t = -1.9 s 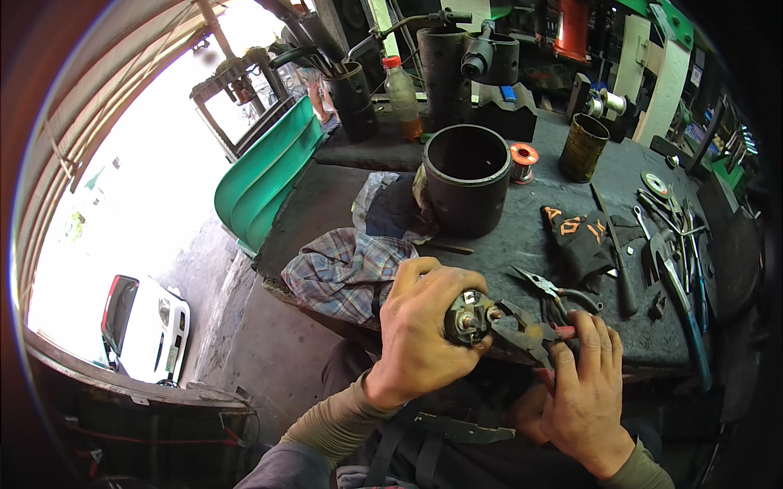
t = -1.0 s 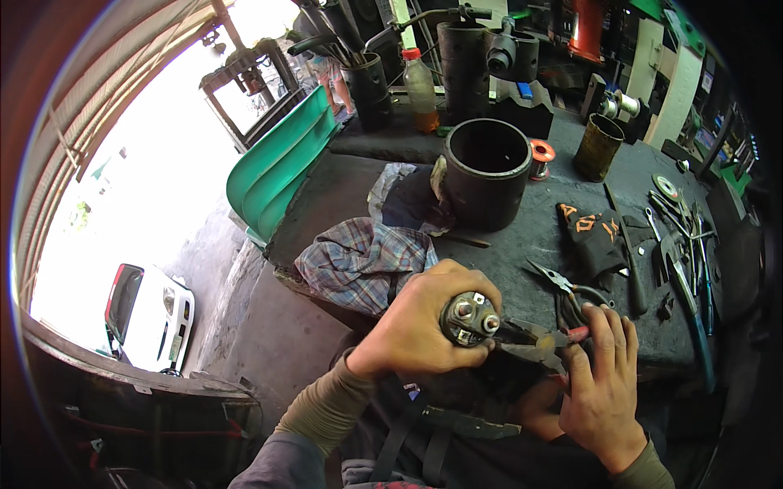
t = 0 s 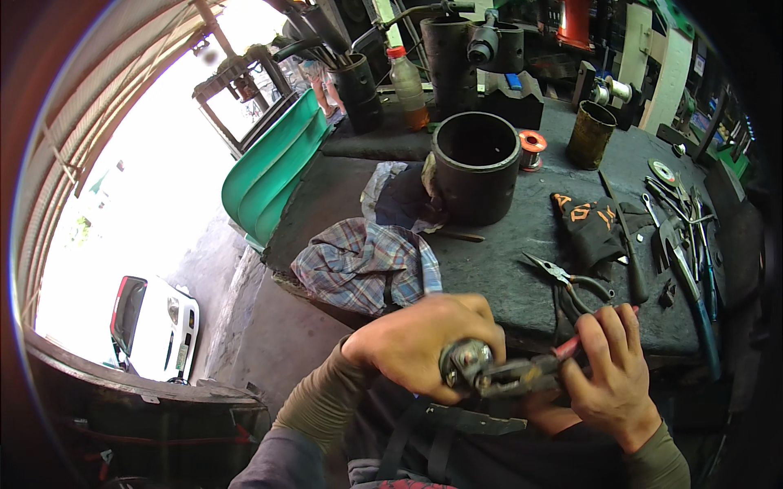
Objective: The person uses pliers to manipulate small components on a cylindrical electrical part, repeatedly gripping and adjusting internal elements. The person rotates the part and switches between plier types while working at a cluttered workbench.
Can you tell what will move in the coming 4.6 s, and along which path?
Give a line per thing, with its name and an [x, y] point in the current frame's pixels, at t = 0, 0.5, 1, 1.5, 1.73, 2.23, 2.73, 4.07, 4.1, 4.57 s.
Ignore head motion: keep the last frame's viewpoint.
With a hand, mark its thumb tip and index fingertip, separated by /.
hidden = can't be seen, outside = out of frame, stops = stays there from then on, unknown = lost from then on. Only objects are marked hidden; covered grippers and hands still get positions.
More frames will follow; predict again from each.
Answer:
cylindrical metal starter solenoid: [466, 363] [469, 316] [480, 316] [463, 360] [462, 314] [482, 311] [465, 354] [461, 356] [461, 350] [471, 309]
red-handled combination pliers: [538, 370] [553, 334] [551, 333] [535, 367] [562, 329] [552, 330] [532, 366] [533, 366] [535, 362] [554, 326]
left hand: [461, 389]/[495, 354] [491, 335]/[488, 299] [484, 329]/[488, 285] [461, 390]/[487, 354] [480, 343]/[485, 307] [491, 324]/[495, 285] [461, 385]/[493, 352] [459, 396]/[486, 360] [464, 390]/[487, 352] [487, 331]/[486, 295]
right hand: [561, 379]/[571, 358] [560, 367]/[566, 327] [561, 368]/[568, 338] [556, 376]/[570, 354] [568, 364]/[578, 329] [558, 369]/[568, 337] [552, 380]/[564, 355] [555, 381]/[566, 362] [556, 379]/[567, 356] [567, 368]/[573, 328]

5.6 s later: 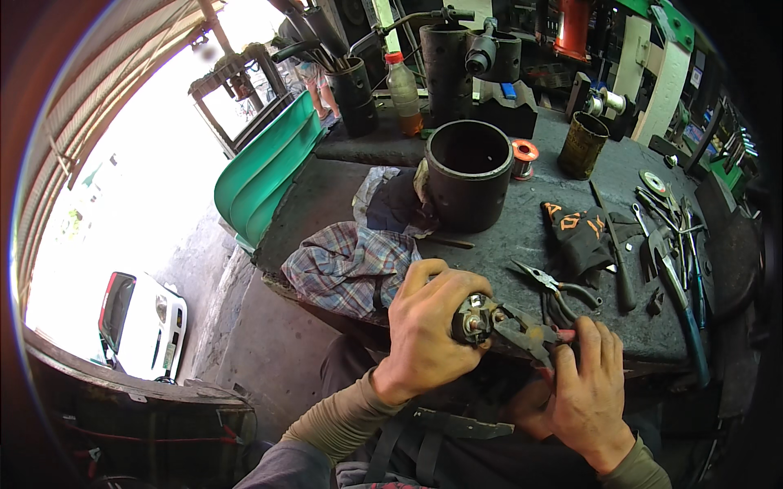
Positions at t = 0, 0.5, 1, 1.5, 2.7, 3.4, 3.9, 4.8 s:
cylindrical metal starter solenoid: [472, 319] [458, 324] [471, 313] [463, 342] [473, 311] [439, 295] [440, 291] [426, 288]
red-handled combination pliers: [541, 340] [546, 342] [540, 335] [531, 361] [542, 338] [542, 373] [499, 407] [518, 390]
left hand: [476, 333]/[484, 296] [468, 357]/[480, 320] [480, 335]/[484, 293] [463, 373]/[488, 338] [486, 323]/[492, 289] [464, 302]/[465, 276] [464, 315]/[476, 304] [453, 312]/[465, 298]
right hand: [550, 372]/[560, 347] [560, 362]/[566, 336] [551, 373]/[559, 335] [547, 382]/[558, 353] [544, 374]/[556, 343] [536, 443]/[520, 402] [519, 484]/[478, 445] [521, 440]/[512, 402]

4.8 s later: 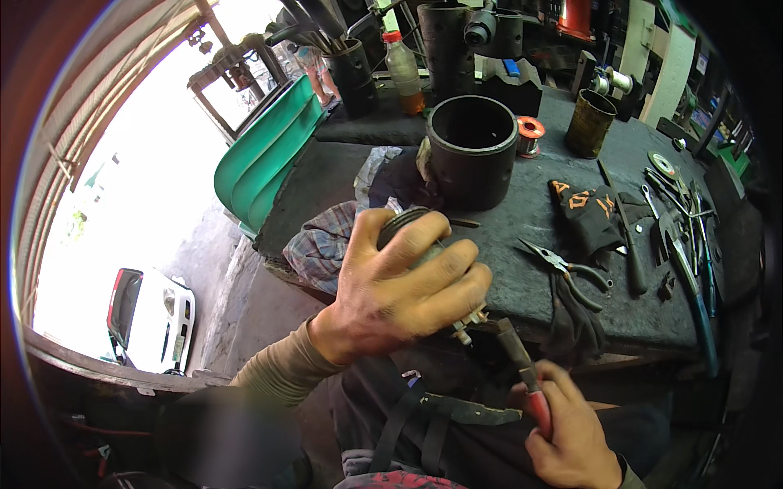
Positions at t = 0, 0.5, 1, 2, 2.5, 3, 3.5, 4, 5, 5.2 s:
cylindrical metal starter solenoid: [431, 269] [431, 287] [438, 295] [436, 292] [435, 284] [437, 298] [445, 298] stops
red-handled combination pliers: [527, 377] [509, 407] [517, 405] [505, 403] [532, 364] [503, 400] [503, 409] [518, 380] [525, 367] [525, 383]
left hand: [460, 294]/[471, 278] [461, 305]/[473, 307] [467, 313]/[478, 313] [461, 312]/[478, 312] [452, 292]/[470, 272] [458, 296]/[449, 291] [458, 281]/[457, 293] [452, 294]/[463, 283] [457, 299]/[468, 291] [450, 291]/[462, 279]
right hand: [530, 428]/[521, 389] [529, 483]/[485, 442] [519, 465]/[510, 440] [525, 479]/[493, 445] [541, 409]/[548, 381] [519, 472]/[483, 431] [517, 482]/[498, 456] [527, 427]/[524, 392] [537, 407]/[547, 383] [535, 433]/[523, 390]

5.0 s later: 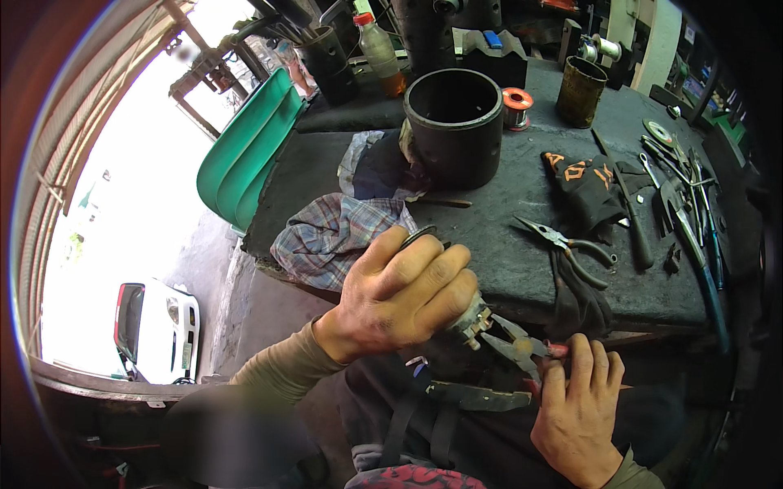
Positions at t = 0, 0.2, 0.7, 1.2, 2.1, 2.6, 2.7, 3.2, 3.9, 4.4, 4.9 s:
cylindrical metal starter solenoid: [448, 290] [445, 285] [439, 293] [457, 299] [471, 246] [470, 277] [472, 282] [478, 285] [474, 293] [471, 296] [472, 302]
red-handled combination pliers: [531, 352] [531, 370] [511, 397] [532, 351] [569, 355] [473, 407] [467, 400] [468, 378] [464, 385] [463, 393] [464, 395]
left hand: [452, 286]/[463, 277] [445, 278]/[456, 264] [453, 271]/[454, 285] [459, 286]/[471, 271] [500, 273]/[473, 217] [509, 277]/[472, 239] [512, 277]/[471, 243] [509, 289]/[474, 235] [511, 286]/[471, 254] [513, 284]/[469, 260] [506, 282]/[476, 262]
right hand: [545, 393]/[555, 368] [544, 421]/[529, 377] [530, 471]/[496, 435] [552, 391]/[561, 361] [546, 436]/[539, 401] [469, 482]/[433, 446] [460, 478]/[422, 442] [435, 452]/[410, 413] stops

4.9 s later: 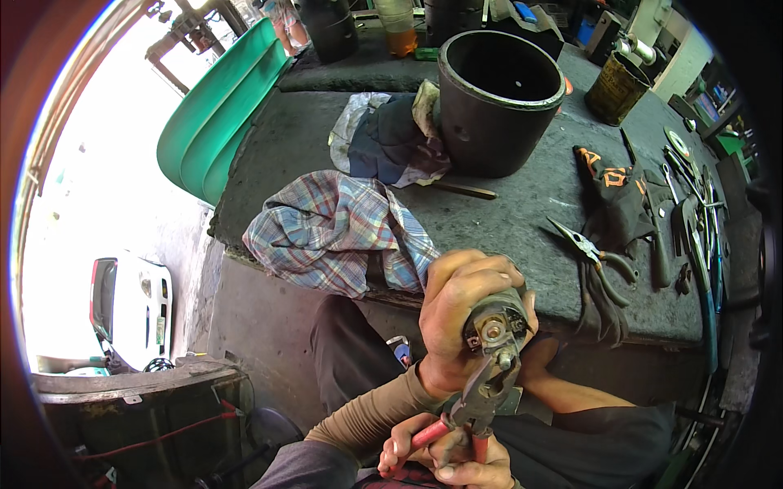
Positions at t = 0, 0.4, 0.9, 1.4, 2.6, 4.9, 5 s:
cylindrical metal starter solenoid: [495, 320] [496, 320] [493, 327] [494, 320] [502, 321] [518, 235] [515, 231]
red-handled combination pliers: [472, 412] [476, 414] [521, 409] [480, 413] [483, 411] [681, 311] [682, 313]
left hand: [531, 295]/[511, 278] [525, 300]/[510, 282] [522, 306]/[511, 291] [528, 300]/[509, 280] [526, 297]/[512, 279] [528, 294]/[512, 169] [528, 293]/[522, 179]
right hand: [438, 474]/[413, 436] [444, 475]/[418, 440] [537, 466]/[493, 445] [462, 483]/[421, 445] [451, 476]/[427, 444] unknown

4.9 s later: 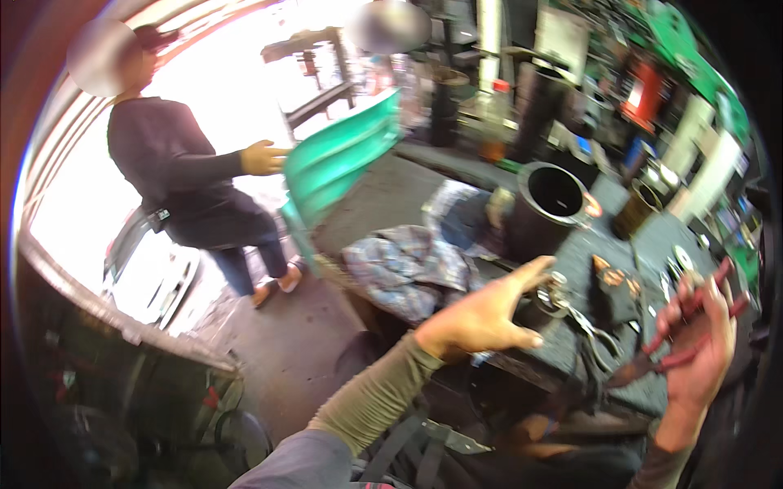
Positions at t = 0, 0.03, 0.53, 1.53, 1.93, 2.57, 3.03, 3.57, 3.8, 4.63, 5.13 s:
cylindrical metal starter solenoid: [544, 300] [543, 298] [550, 326] [569, 370] [568, 372] [569, 366] [564, 316] stops
red-handled combination pliers: [648, 359] [649, 361] [646, 342] [620, 345] [620, 349] [620, 345] [637, 339] [637, 350] [636, 372] hidden hidden
left hand: [542, 340]/[551, 257] [542, 341]/[555, 266] [567, 349]/[558, 311] [568, 368]/[579, 338] [568, 370]/[579, 339] [572, 366]/[580, 336] [568, 353]/[579, 303] [565, 347]/[563, 290] [570, 348]/[567, 294] [434, 273]/[422, 260] [470, 258]/[452, 250]
right hand: [722, 286]/[704, 285] [722, 284]/[703, 285] [743, 282]/[709, 264] [698, 393]/[734, 294] [699, 416]/[731, 303] [687, 395]/[727, 322] [682, 292]/[704, 248] [685, 328]/[705, 327] [658, 390]/[691, 393] [667, 389]/[665, 382] unknown

